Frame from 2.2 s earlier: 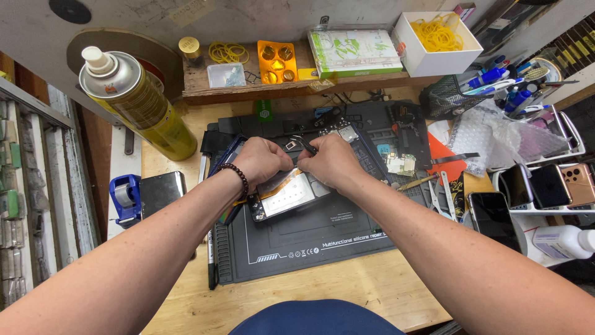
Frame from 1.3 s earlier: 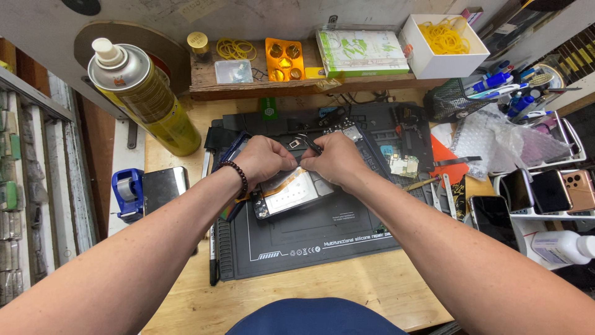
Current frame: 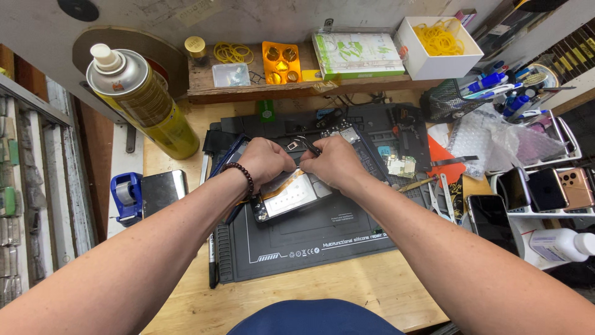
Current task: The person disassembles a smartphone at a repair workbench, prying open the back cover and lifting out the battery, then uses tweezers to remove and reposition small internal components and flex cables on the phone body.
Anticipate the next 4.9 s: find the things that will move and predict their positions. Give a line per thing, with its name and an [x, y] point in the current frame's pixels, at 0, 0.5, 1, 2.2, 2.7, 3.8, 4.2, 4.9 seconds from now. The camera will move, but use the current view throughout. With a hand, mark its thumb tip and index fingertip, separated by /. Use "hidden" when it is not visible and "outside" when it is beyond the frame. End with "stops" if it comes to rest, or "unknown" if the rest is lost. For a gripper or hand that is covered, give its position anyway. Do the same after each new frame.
black curved tweezers: [311, 147] [308, 147] [312, 146] [308, 161] [308, 160] [309, 160] [308, 161] [308, 166]
right hand: [302, 166]/[306, 163] [301, 168]/[308, 163] [305, 167]/[307, 166] [318, 169]/[312, 160] [318, 169]/[313, 159] [319, 171]/[314, 161] [319, 169]/[314, 161] [322, 175]/[309, 165]

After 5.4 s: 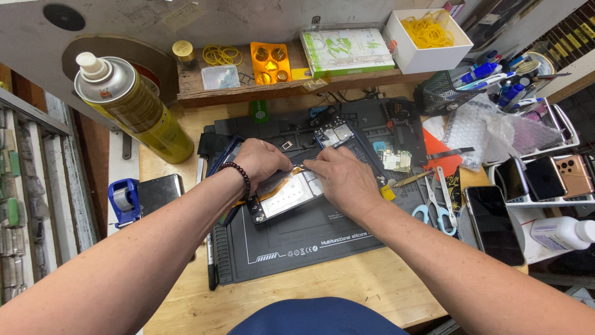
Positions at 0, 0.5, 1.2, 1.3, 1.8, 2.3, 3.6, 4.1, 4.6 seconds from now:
right hand: [320, 175]/[305, 164] [319, 176]/[306, 164] [315, 173]/[307, 162] [319, 176]/[307, 164] [323, 177]/[307, 164] [323, 176]/[307, 164] [319, 165]/[318, 158] [320, 167]/[319, 162] [319, 169]/[318, 164]

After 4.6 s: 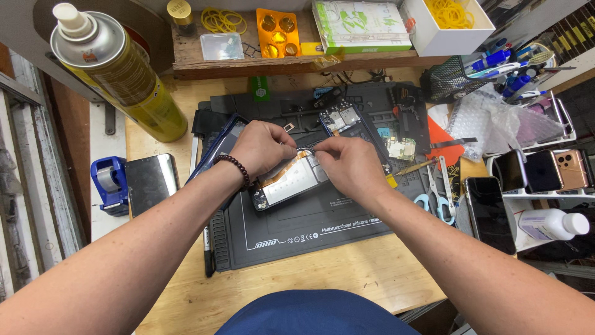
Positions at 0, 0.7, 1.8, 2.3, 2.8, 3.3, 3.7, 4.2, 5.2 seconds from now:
black curved tweezers: [312, 150] [312, 147] [314, 147] [313, 147] [310, 147] [310, 147] [312, 147] [309, 148] [310, 134]
left hand: [293, 154]/[292, 151] [295, 153]/[293, 152] [288, 156]/[292, 149] [287, 156]/[292, 149] [292, 151]/[290, 152] [291, 150]/[287, 153] [288, 154]/[291, 152] [282, 157]/[290, 152] [287, 134]/[302, 128]
right hand: [320, 154]/[318, 149] [317, 152]/[315, 148] [319, 148]/[315, 148] [318, 149]/[315, 148] [318, 149]/[316, 146] [315, 149]/[314, 145] [320, 150]/[316, 147] [317, 149]/[314, 146] [317, 138]/[311, 138]

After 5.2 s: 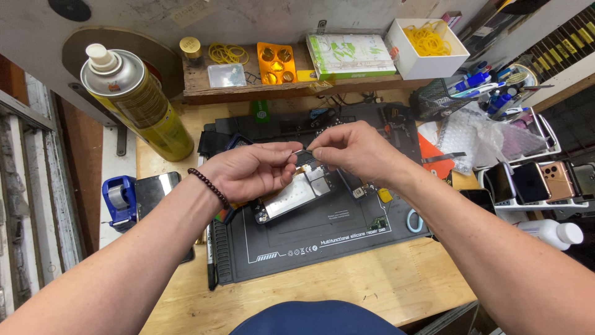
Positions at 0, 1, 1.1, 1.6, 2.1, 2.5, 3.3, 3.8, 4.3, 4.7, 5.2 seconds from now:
black curved tweezers: [308, 151] [328, 166] [328, 166] [328, 165] [328, 167] [329, 168] [329, 168] [329, 168] [316, 148] [309, 154] [308, 162]
left hand: [287, 151]/[300, 146] [281, 143]/[289, 138] [281, 144]/[288, 139] [287, 142]/[285, 125] [288, 142]/[288, 121] [288, 143]/[288, 123] [289, 143]/[290, 124] [289, 144]/[290, 125] [281, 151]/[283, 127] [281, 162]/[286, 154] [282, 171]/[290, 158]

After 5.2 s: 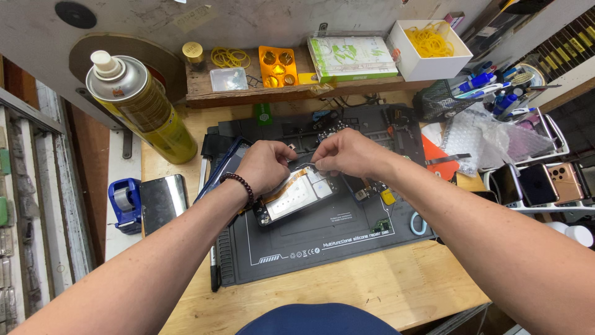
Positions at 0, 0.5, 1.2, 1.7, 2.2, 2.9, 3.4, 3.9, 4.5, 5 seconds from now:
black curved tweezers: [311, 165] [310, 165] [309, 164] [308, 161] [309, 159] [308, 151] stops
right hand: [318, 167]/[315, 166] [317, 167]/[314, 166] [316, 167]/[312, 163] [315, 166]/[314, 160] [306, 168]/[315, 160] [300, 168]/[305, 164] stops

